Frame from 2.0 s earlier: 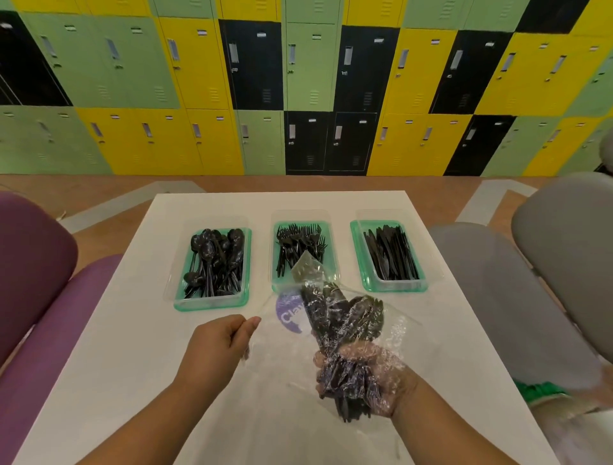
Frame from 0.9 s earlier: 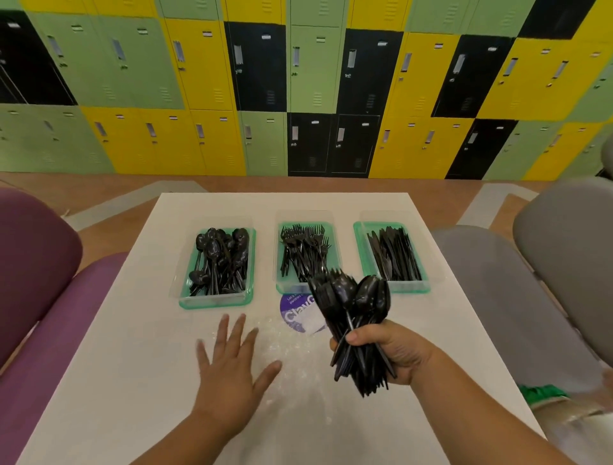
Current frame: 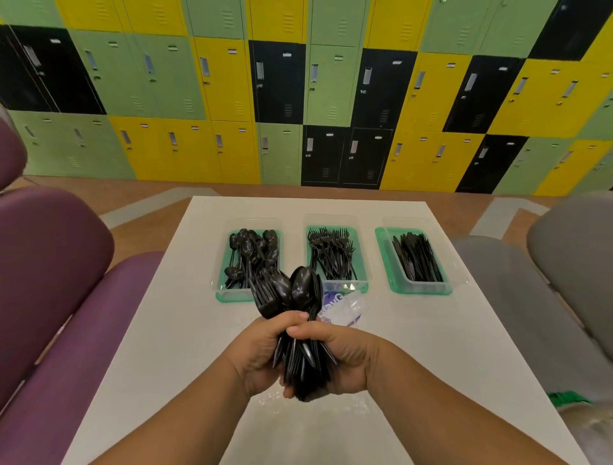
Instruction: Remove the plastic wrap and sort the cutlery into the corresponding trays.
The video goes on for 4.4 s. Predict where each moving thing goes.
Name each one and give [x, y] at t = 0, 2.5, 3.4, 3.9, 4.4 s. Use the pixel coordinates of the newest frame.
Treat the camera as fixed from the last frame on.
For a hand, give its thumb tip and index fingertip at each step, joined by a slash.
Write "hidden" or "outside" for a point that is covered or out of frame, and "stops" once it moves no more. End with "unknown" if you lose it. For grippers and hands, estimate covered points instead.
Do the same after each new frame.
bundle of black plastic cutlery: [297, 328] [193, 298] [211, 301] [216, 300] [223, 296]
bunch of black plastic spoons: hidden hidden [240, 274] [255, 282] [260, 275]
left hand: [313, 321]/[319, 320] [213, 290]/[212, 285] [230, 294]/[237, 289] [240, 295]/[245, 287] [249, 289]/[252, 270]
right hand: [281, 340]/[276, 361] [228, 261]/[229, 254] [234, 283]/[231, 283] [234, 281]/[232, 282] [231, 282]/[241, 281]

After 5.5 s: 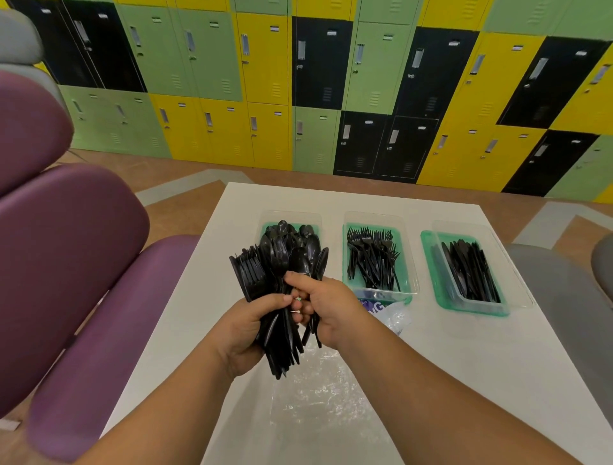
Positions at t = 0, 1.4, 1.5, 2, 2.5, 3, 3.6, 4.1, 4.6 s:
bundle of black plastic cutlery: [269, 307] [225, 296] [227, 296] [237, 296] [238, 295] [259, 299] [286, 314] [314, 310] [330, 307]
bunch of black plastic spoons: [310, 286] [283, 250] [282, 249] [288, 253] [289, 248] [289, 241] hidden hidden hidden
bunch of black plastic forks: hidden hidden hidden hidden hidden hidden [330, 300] [346, 304] [368, 302]
left hand: [295, 301]/[304, 301] [246, 286]/[243, 280] [248, 287]/[245, 282] [257, 286]/[256, 280] [258, 286]/[258, 281] [284, 296]/[288, 284] [314, 313]/[324, 302] [345, 300]/[347, 283] [360, 296]/[364, 288]
right hand: [283, 274]/[292, 292] [276, 255]/[280, 257] [277, 249]/[283, 252] [306, 248]/[306, 247] [303, 248]/[303, 234] [269, 278]/[275, 284] [304, 274]/[304, 286] [326, 280]/[319, 284] [356, 278]/[344, 282]

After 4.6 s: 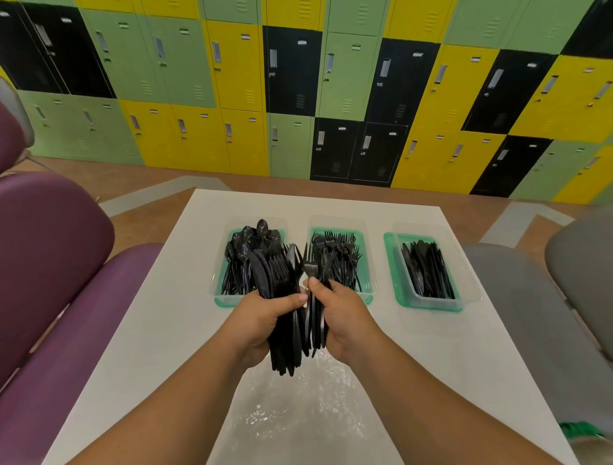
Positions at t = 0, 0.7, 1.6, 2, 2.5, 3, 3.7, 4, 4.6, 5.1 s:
bundle of black plastic cutlery: [280, 309] [268, 305] [282, 296] [289, 298] [290, 298] [299, 295] [295, 299] [278, 301] [282, 299] [295, 296]
bunch of black plastic forks: [315, 302] [342, 261] [335, 245] hidden hidden hidden hidden hidden hidden hidden
bunch of black plastic forks: hidden hidden hidden [311, 276] [316, 271] [326, 276] [328, 270] [339, 252] [338, 255] [341, 242]
left hand: [308, 297]/[313, 289] [290, 292]/[288, 287] [302, 286]/[303, 284] [310, 285]/[315, 282] [312, 295]/[308, 282] [325, 291]/[324, 276] [313, 284]/[315, 286] [296, 288]/[297, 286] [299, 283]/[299, 285] [319, 290]/[326, 285]
right hand: [308, 279]/[297, 284] [338, 259]/[335, 257] [304, 261]/[301, 268] [305, 276]/[306, 281] [290, 278]/[298, 286] [304, 275]/[304, 282] [321, 258]/[317, 265] [334, 243]/[339, 252] [339, 256]/[342, 249] [302, 273]/[310, 276]

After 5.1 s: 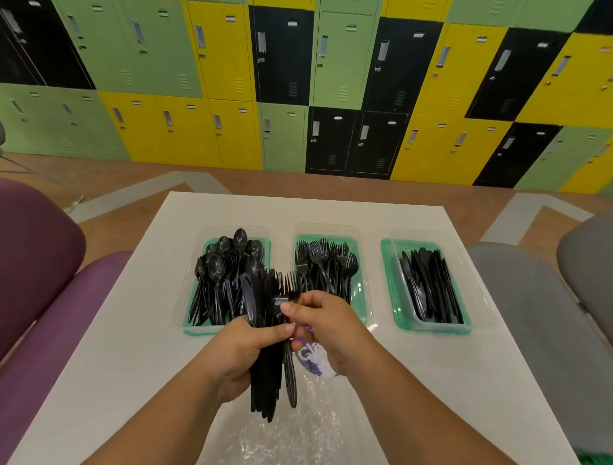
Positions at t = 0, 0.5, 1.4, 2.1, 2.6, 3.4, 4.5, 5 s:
bundle of black plastic cutlery: [266, 340] [269, 347] [274, 339] [265, 336] [275, 337] [250, 333] [254, 342] [246, 334]
few black plastic forks: [291, 309] [306, 311] [322, 307] [337, 313] [330, 317] [356, 253] [326, 267] hidden
single black plastic fork: hidden hidden hidden hidden hidden hidden [264, 299] [333, 262]
left hand: [297, 331]/[306, 323] [298, 327]/[311, 323] [303, 318]/[309, 314] [292, 313]/[292, 320] [307, 320]/[308, 326] [269, 306]/[284, 309] [275, 321]/[278, 316] [265, 315]/[277, 315]
right hand: [278, 305]/[288, 309] [302, 296]/[302, 311] [315, 282]/[310, 285] [332, 262]/[323, 275] [304, 289]/[297, 294] [349, 243]/[338, 250] [302, 260]/[296, 268] [335, 256]/[325, 264]

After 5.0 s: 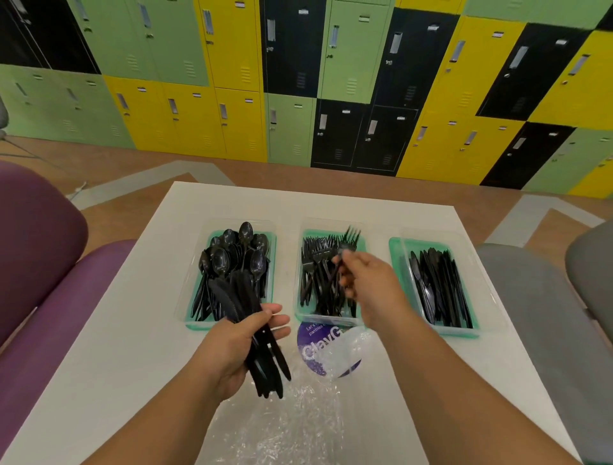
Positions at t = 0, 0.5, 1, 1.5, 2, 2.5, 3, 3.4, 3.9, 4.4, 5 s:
bundle of black plastic cutlery: [251, 332] [253, 345] [273, 329] [285, 368] [287, 419] [382, 399] [456, 378] [467, 335] [460, 284] [438, 278] [445, 277]
single black plastic fork: [343, 261] [338, 271] [332, 277] hidden hidden hidden hidden hidden hidden hidden hidden
left hand: [271, 312]/[283, 313] [276, 316]/[276, 327] [288, 300]/[307, 298] [291, 320]/[302, 311] [300, 336]/[311, 358] [369, 351]/[374, 353] [470, 350]/[471, 358] [470, 311]/[471, 324] [453, 262]/[456, 274] [415, 282]/[417, 276] [425, 312]/[421, 283]
right hand: [344, 254]/[333, 262] [347, 258]/[345, 260] [260, 333]/[253, 324] [277, 343]/[272, 324] [271, 410]/[266, 385] [381, 392]/[357, 384] [438, 383]/[421, 388] [446, 341]/[431, 325] [443, 283]/[434, 276] [424, 272]/[434, 273] [439, 273]/[446, 267]

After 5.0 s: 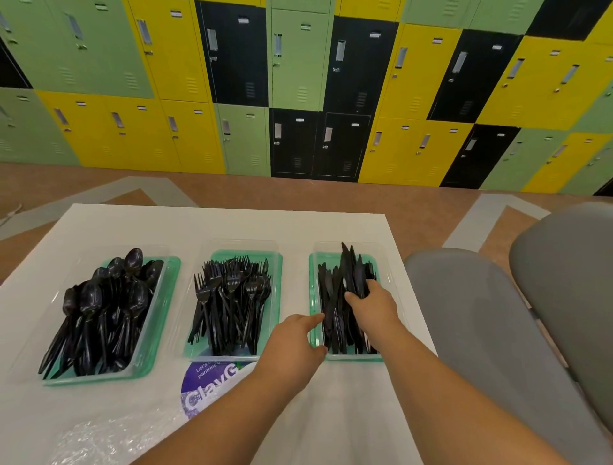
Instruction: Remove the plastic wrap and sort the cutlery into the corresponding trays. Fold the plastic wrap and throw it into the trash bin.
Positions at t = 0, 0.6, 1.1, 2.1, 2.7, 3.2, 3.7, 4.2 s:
clear plastic wrap with purple sticker: [125, 431] [125, 431] [125, 431] [125, 431] [181, 459] [176, 406] [172, 404] [176, 409]
bundle of black plastic cutlery: [356, 295] [354, 304] [352, 301] [341, 316] stops
left hand: [324, 341]/[324, 306] [323, 341]/[324, 306] [325, 344]/[325, 306] [54, 453]/[66, 435] outside outside outside outside
right hand: [349, 292]/[362, 283] [369, 308]/[377, 262] [342, 327]/[333, 303] [212, 436]/[213, 411] outside outside outside/[185, 460] [175, 460]/[178, 448]

